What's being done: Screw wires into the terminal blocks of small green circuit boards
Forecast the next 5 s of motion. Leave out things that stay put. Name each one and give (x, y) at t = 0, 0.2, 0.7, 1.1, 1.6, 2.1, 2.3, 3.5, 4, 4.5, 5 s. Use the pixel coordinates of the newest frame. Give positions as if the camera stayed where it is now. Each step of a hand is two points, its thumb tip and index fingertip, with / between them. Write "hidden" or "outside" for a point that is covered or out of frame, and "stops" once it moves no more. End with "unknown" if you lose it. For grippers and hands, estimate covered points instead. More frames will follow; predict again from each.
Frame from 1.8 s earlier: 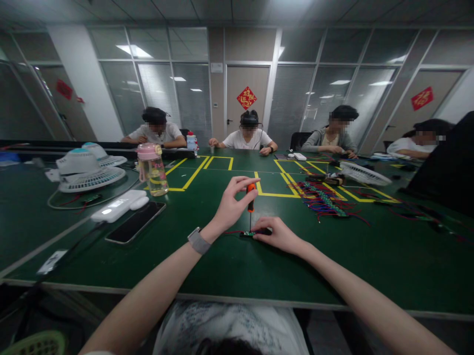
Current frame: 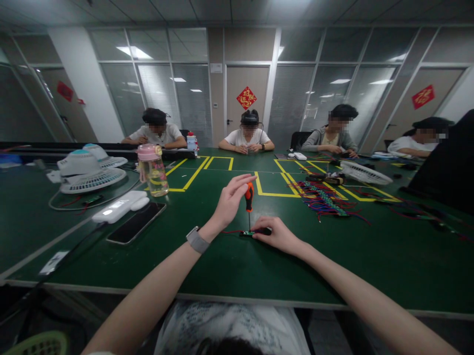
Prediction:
orange and black screwdriver: (249, 201) (249, 202) (247, 202) (219, 182) (243, 224) (245, 224) (245, 223) (232, 195) stops
small green circuit board with wires: (247, 233) (246, 233) (246, 233) (246, 233) (249, 232) (248, 231) (247, 230) (360, 240) stops
left hand: (251, 185)/(257, 179) (255, 190)/(257, 179) (253, 191)/(254, 177) (233, 181)/(232, 178) (247, 237)/(248, 233) (247, 238)/(246, 232) (246, 237)/(246, 231) (248, 195)/(247, 197) stops
right hand: (253, 236)/(249, 234) (253, 236)/(250, 233) (253, 237)/(248, 239) (253, 236)/(249, 239) (254, 235)/(249, 235) (253, 233)/(249, 239) (253, 230)/(251, 235) (367, 246)/(367, 243) (366, 242)/(366, 240) (361, 240)/(362, 243) (361, 247)/(359, 241)

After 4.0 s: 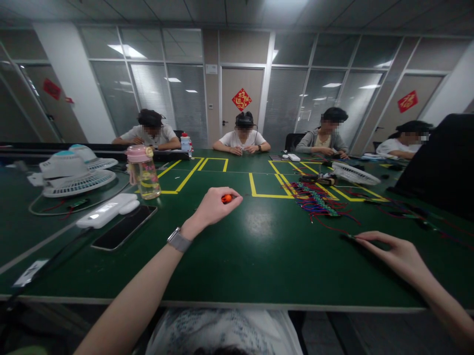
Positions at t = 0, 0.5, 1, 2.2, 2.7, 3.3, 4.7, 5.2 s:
small green circuit board with wires: (350, 237) (348, 237) (348, 238) (344, 236) (339, 223) (336, 219) stops
right hand: (356, 242)/(356, 240) (352, 240)/(353, 243) (351, 247)/(349, 241) (349, 243)/(347, 238) (340, 236)/(335, 221) (334, 233)/(331, 219) (329, 181)/(324, 182) (293, 185)/(295, 183)

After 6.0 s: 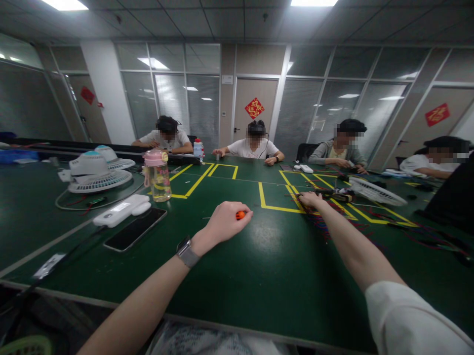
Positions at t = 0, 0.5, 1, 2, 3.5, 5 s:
orange and black screwdriver: (240, 215) (240, 215) (240, 215) (250, 221) (263, 226) (260, 228)
small green circuit board with wires: (300, 196) (282, 194) (265, 200) (250, 251) stops
left hand: (252, 214)/(252, 218) (252, 214)/(252, 219) (253, 214)/(253, 218) (250, 197)/(252, 206) (274, 211)/(279, 209) (269, 213)/(280, 205)
right hand: (298, 198)/(300, 197) (280, 194)/(283, 195) (269, 202)/(264, 197) (255, 254)/(250, 238) (256, 255)/(252, 253) (257, 255)/(252, 253)

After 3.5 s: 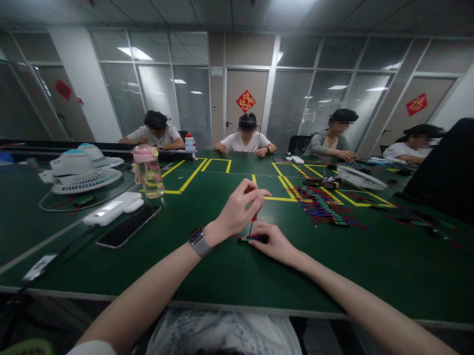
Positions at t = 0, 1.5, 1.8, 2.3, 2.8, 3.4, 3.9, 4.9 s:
left hand: (265, 199)/(269, 197) (260, 201)/(270, 193) (262, 203)/(264, 194) (263, 202)/(268, 196) (257, 196)/(263, 189) (260, 198)/(263, 192) (256, 195)/(262, 191) (253, 192)/(258, 185)

